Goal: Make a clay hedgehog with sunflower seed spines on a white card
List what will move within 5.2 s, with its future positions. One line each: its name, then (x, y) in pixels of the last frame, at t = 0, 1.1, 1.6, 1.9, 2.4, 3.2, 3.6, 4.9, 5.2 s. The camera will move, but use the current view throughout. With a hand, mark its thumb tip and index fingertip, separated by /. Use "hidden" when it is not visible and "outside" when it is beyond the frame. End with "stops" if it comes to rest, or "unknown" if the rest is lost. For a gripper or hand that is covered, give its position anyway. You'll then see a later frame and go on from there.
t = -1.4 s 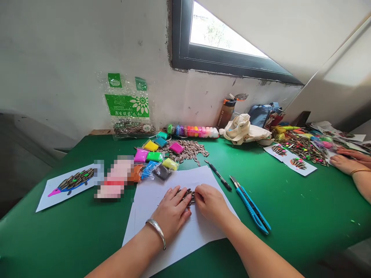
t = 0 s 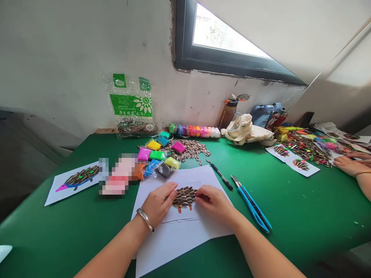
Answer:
left hand: (176, 192)/(180, 186) (165, 193)/(169, 188) (165, 193)/(170, 190) (165, 194)/(170, 193) (164, 194)/(171, 195) (167, 196)/(173, 198) (167, 198)/(172, 200) (168, 203)/(173, 200) (169, 202)/(173, 203)
right hand: (199, 197)/(198, 200) (200, 191)/(201, 197) (200, 183)/(199, 187) (178, 185)/(175, 192) (170, 196)/(170, 199) (178, 189)/(172, 193) (174, 192)/(173, 194) (176, 191)/(175, 197) (178, 193)/(176, 199)

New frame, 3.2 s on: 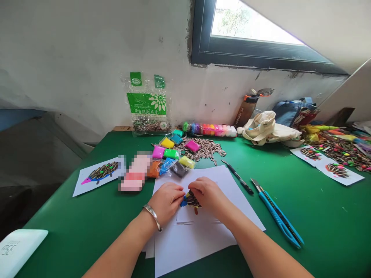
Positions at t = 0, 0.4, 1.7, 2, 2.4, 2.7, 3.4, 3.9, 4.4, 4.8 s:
left hand: (184, 196)/(190, 198) (183, 197)/(188, 200) (184, 202)/(189, 199) (186, 202)/(189, 202) (186, 202)/(189, 202) (185, 203)/(189, 203) (188, 199)/(193, 197) stops
right hand: (194, 189)/(188, 192) (190, 191)/(189, 194) (192, 190)/(191, 196) (195, 192)/(192, 198) (195, 192)/(191, 198) (195, 191)/(192, 198) (193, 201)/(196, 207) (210, 178)/(209, 183) (209, 182)/(206, 186) (205, 189)/(203, 191)

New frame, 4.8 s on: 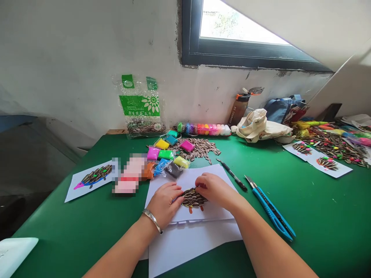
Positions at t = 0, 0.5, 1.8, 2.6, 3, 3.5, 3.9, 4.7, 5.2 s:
bag of green clay: (166, 154) (166, 154) (168, 152) (184, 165) (179, 180) (183, 178) (184, 178) stops
left hand: (181, 197)/(185, 193) (181, 195)/(185, 193) (173, 152)/(171, 148) (182, 152)/(179, 154) (191, 174)/(188, 168) (191, 180)/(189, 175) (190, 180)/(189, 173) (192, 181)/(191, 174) (194, 183)/(193, 176)
right hand: (199, 188)/(197, 190) (198, 183)/(198, 186) (204, 173)/(204, 179) (198, 175)/(198, 180) (193, 179)/(194, 187) (197, 174)/(191, 171) (195, 178)/(189, 170) (196, 178)/(191, 174) (198, 180)/(195, 178)

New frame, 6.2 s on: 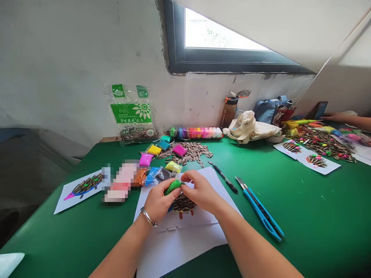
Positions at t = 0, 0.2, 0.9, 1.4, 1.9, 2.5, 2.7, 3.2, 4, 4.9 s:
right hand: (185, 186)/(182, 183) (186, 187)/(184, 185) (184, 185)/(181, 184) (183, 180)/(181, 184) (184, 186)/(183, 186) (182, 186)/(182, 187) (182, 191)/(182, 189) (184, 195)/(182, 195) (181, 184)/(185, 186) (177, 197)/(176, 196)

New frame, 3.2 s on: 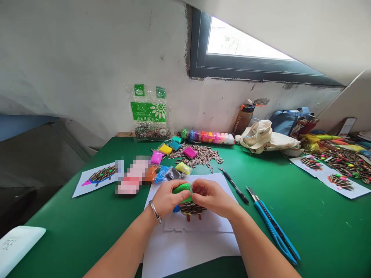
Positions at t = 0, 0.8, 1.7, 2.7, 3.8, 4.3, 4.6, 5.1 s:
left hand: (192, 192)/(191, 186) (189, 186)/(190, 182) (188, 185)/(188, 181) (190, 185)/(188, 182) (187, 182)/(185, 178) stops
right hand: (195, 197)/(193, 196) (193, 184)/(196, 187) (189, 197)/(188, 196) (194, 195)/(196, 198) (192, 186)/(199, 188) (195, 182)/(196, 180) (196, 186)/(194, 187) (196, 188)/(196, 190)

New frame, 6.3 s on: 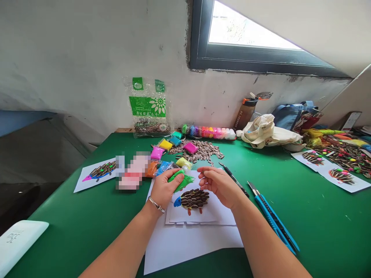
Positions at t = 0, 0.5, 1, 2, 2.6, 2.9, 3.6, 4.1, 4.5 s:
small green clay ball: (200, 175) (203, 173) (204, 172) hidden hidden hidden (192, 196) stops
right hand: (203, 172)/(199, 173) (203, 171)/(203, 179) (203, 172)/(203, 174) (206, 179)/(204, 178) (209, 189)/(201, 193) (205, 194)/(196, 197) (198, 196)/(197, 204) (201, 194)/(198, 200) (200, 191)/(198, 196)

